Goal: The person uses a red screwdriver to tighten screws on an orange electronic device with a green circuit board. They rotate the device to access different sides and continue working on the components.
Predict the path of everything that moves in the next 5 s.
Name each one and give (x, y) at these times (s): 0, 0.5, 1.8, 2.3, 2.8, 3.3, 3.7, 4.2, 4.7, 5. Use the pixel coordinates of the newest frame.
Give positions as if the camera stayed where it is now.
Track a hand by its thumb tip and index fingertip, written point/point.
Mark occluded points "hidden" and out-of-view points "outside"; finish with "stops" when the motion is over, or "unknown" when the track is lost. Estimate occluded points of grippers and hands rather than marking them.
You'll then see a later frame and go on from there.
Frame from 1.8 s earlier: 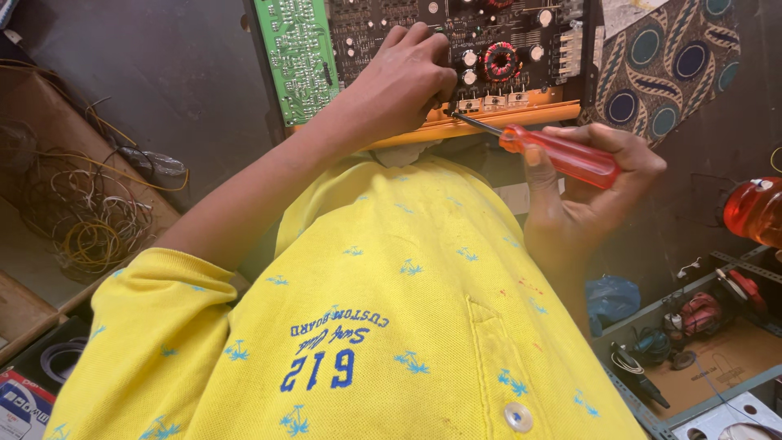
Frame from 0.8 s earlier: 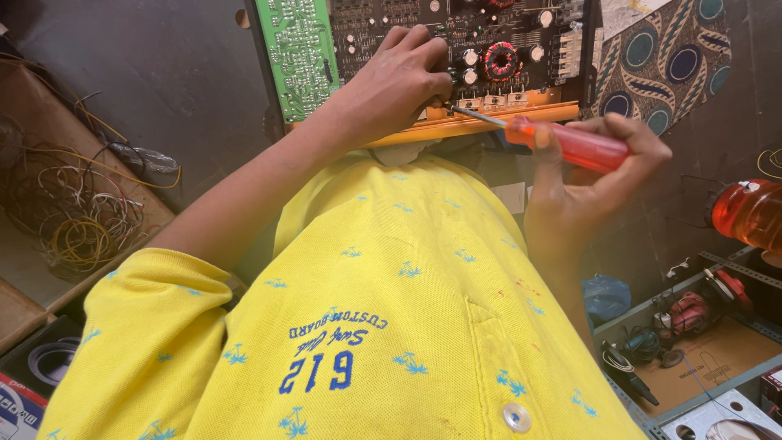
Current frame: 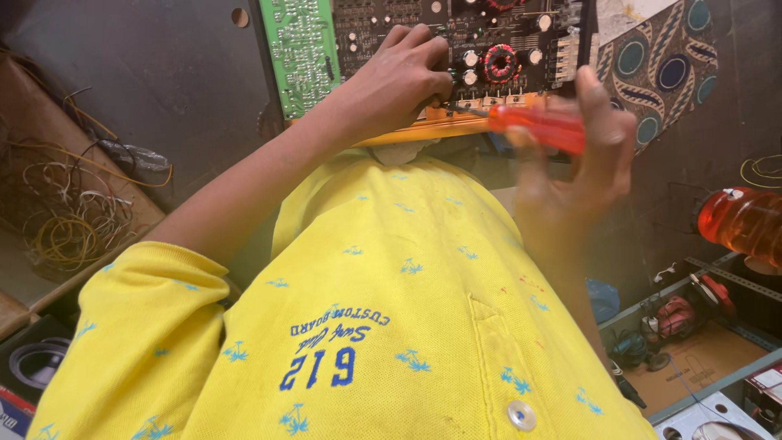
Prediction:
red-handled screwdriver: (532, 123) (526, 119) (552, 106) (506, 135) (559, 146) (577, 156) (568, 159) (573, 158) stops
left hand: (433, 102)/(439, 97) (429, 99)/(441, 93) (424, 96)/(436, 101) (421, 101)/(437, 105) (429, 95)/(435, 97) (441, 103)/(440, 90) (425, 95)/(431, 97) (431, 103)/(438, 96) (431, 95)/(427, 91) (428, 96)/(426, 89)
right hand: (519, 129)/(584, 88) (508, 114)/(614, 65) (582, 116)/(611, 80) (531, 151)/(535, 141) (586, 172)/(609, 159) (606, 184)/(640, 171) (602, 184)/(631, 172) (606, 185)/(636, 173) stops

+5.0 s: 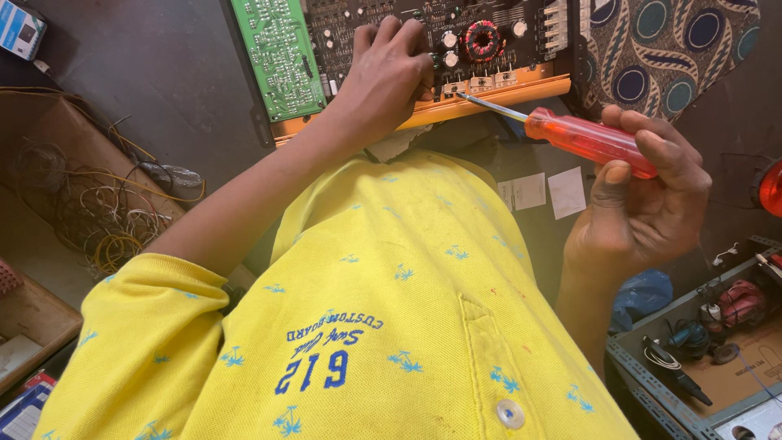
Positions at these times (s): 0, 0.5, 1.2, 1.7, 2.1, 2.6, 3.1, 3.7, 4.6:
red-handled screwdriver: (572, 134) (570, 133) (547, 127) (549, 131) (552, 132) (552, 128) (552, 134) (542, 124) (503, 83)
left hand: (426, 88)/(423, 82) (425, 91)/(425, 88) (419, 96)/(427, 93) (415, 91)/(426, 90) (412, 91)/(420, 92) (414, 96)/(425, 89) (415, 103)/(430, 91) (418, 98)/(430, 97) (425, 97)/(431, 94)
right hand: (615, 160)/(648, 146) (613, 157)/(645, 145) (580, 147)/(605, 129) (583, 152)/(609, 135) (581, 154)/(613, 137) (583, 149)/(617, 131) (582, 155)/(612, 138) (574, 145)/(601, 128) (497, 102)/(566, 81)

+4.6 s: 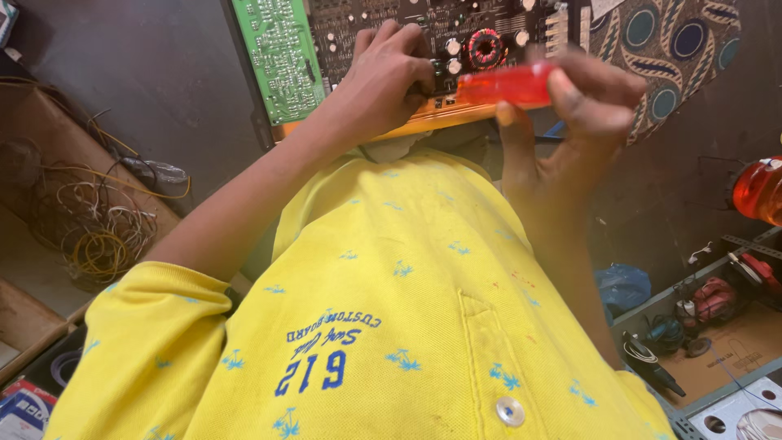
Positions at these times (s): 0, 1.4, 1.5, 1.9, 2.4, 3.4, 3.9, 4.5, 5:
red-handled screwdriver: (501, 87) (520, 104) (515, 133) (530, 158) (546, 209) (562, 223) (544, 228) (556, 221) (554, 213)
orange amplifier with exposed circuit boards: (409, 44) (377, 47) (371, 39) (345, 0) (324, 8) (330, 35) (336, 24) (344, 29) (346, 15)
left hand: (419, 97)/(425, 94) (190, 4)/outside unknown
right hand: (493, 105)/(563, 87) (532, 126)/(566, 101) (537, 172)/(555, 147) (515, 184)/(545, 151) (535, 204)/(551, 193) (533, 237)/(544, 246) (525, 242)/(538, 252) (514, 232)/(530, 242) (510, 232)/(529, 240)

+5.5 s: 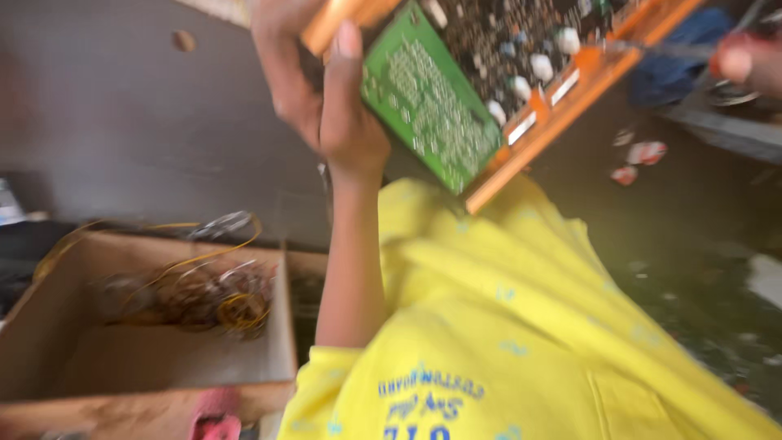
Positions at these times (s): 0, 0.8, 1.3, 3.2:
red-handled screwdriver: (723, 59) (673, 79) outside hidden
orange amplifier with exposed circuit boards: (525, 43) outside outside outside
left hand: (343, 35)/(324, 5) outside (453, 140)/(433, 180) (606, 248)/(598, 246)
right hand: (661, 103)/(688, 95) (673, 93)/(683, 73) outside unknown

